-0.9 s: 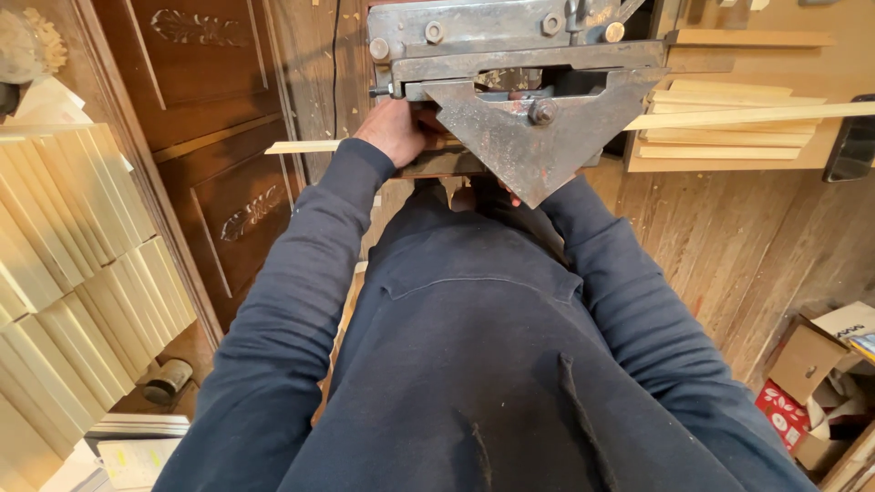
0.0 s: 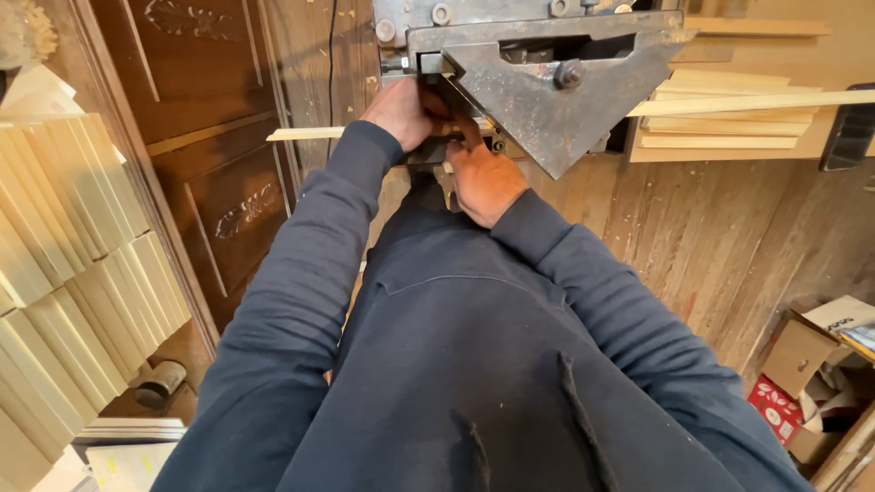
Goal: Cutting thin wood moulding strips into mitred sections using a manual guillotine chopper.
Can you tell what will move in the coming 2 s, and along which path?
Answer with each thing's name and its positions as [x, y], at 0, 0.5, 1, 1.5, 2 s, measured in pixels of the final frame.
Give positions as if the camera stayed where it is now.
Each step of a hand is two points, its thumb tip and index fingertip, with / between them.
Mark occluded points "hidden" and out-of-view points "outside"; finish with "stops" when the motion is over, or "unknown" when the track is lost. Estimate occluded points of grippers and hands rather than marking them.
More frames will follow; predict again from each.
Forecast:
long thin wood moulding strip: [643, 108] [634, 111] [524, 131] [544, 129] [547, 135]
left hand: [447, 125]/[446, 113] [437, 127]/[427, 112] [81, 323]/[104, 267] [233, 354]/[260, 325] [281, 272]/[278, 242]
right hand: [454, 176]/[453, 154] [458, 176]/[459, 160] [466, 176]/[471, 164] [472, 173]/[474, 161] [479, 174]/[479, 158]

